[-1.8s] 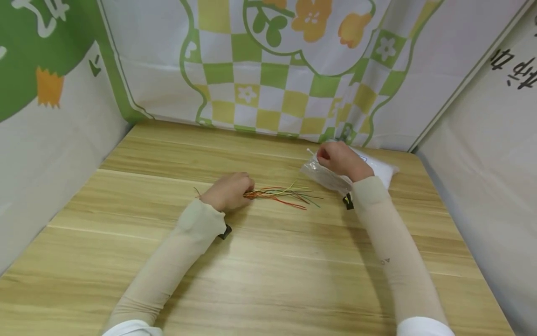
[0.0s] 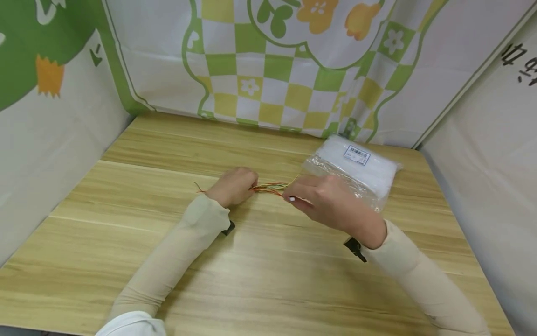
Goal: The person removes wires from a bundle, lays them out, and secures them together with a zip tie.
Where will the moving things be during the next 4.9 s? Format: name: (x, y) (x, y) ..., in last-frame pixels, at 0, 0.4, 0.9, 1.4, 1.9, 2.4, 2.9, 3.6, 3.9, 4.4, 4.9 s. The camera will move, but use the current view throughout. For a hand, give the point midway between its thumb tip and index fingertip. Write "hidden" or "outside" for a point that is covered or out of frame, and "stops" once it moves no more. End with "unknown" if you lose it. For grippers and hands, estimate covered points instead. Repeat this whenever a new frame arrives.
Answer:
white zip tie: (290, 199) (280, 206) (272, 206) (271, 202) (265, 198) (258, 188) (258, 184) (261, 182) (260, 185) (260, 191) (262, 194)
left hand: (247, 190) (246, 191) (247, 191) (247, 193) (246, 188) (246, 171) (250, 170) (253, 175) stops
right hand: (280, 200) (273, 209) (270, 212) (266, 214) (261, 213) (257, 210) (256, 211) (256, 206) (255, 206) (257, 216) (255, 187)

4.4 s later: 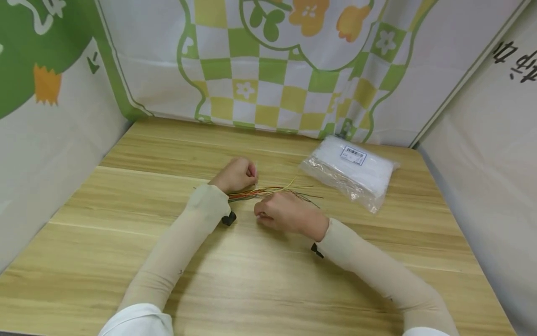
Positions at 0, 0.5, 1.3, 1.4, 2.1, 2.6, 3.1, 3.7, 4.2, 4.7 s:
right hand: (254, 218) (252, 189) (253, 177) stops

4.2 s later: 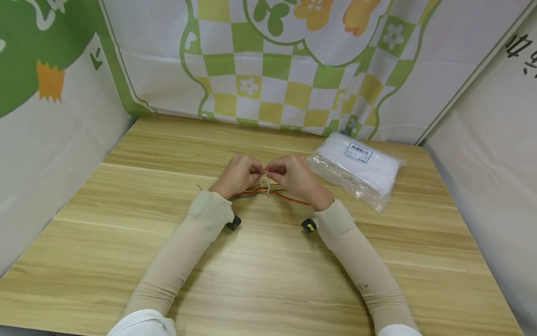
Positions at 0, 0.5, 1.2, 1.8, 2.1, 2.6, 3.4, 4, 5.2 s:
white zip tie: (268, 187) (268, 187) (268, 187) (269, 187) (268, 186) (263, 186) (265, 185) (262, 185) (260, 173)
left hand: (257, 176) (257, 176) (258, 176) (263, 176) (262, 175) (261, 176) (257, 177) (256, 179) (254, 187)
right hand: (258, 173) (258, 173) (258, 175) (258, 172) (258, 172) (258, 172) (261, 168) (255, 171) (257, 161)

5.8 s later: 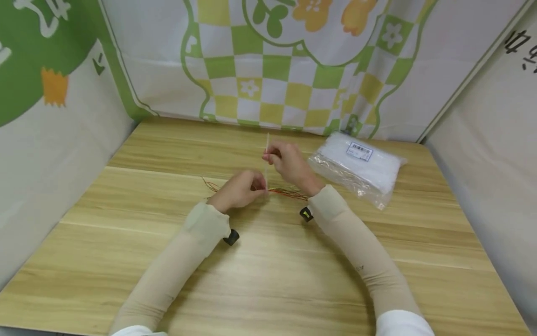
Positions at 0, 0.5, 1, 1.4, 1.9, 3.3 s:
bundle of colored wires: (267, 190) (267, 179) (270, 177) stops
white zip tie: (267, 161) (262, 155) (265, 165) (273, 185) (276, 189) (271, 183)
left hand: (259, 192) (257, 184) (264, 181) (264, 178) (250, 182) (226, 178)
right hand: (258, 158) (264, 180) (268, 180) (271, 181) (282, 181) (307, 182)

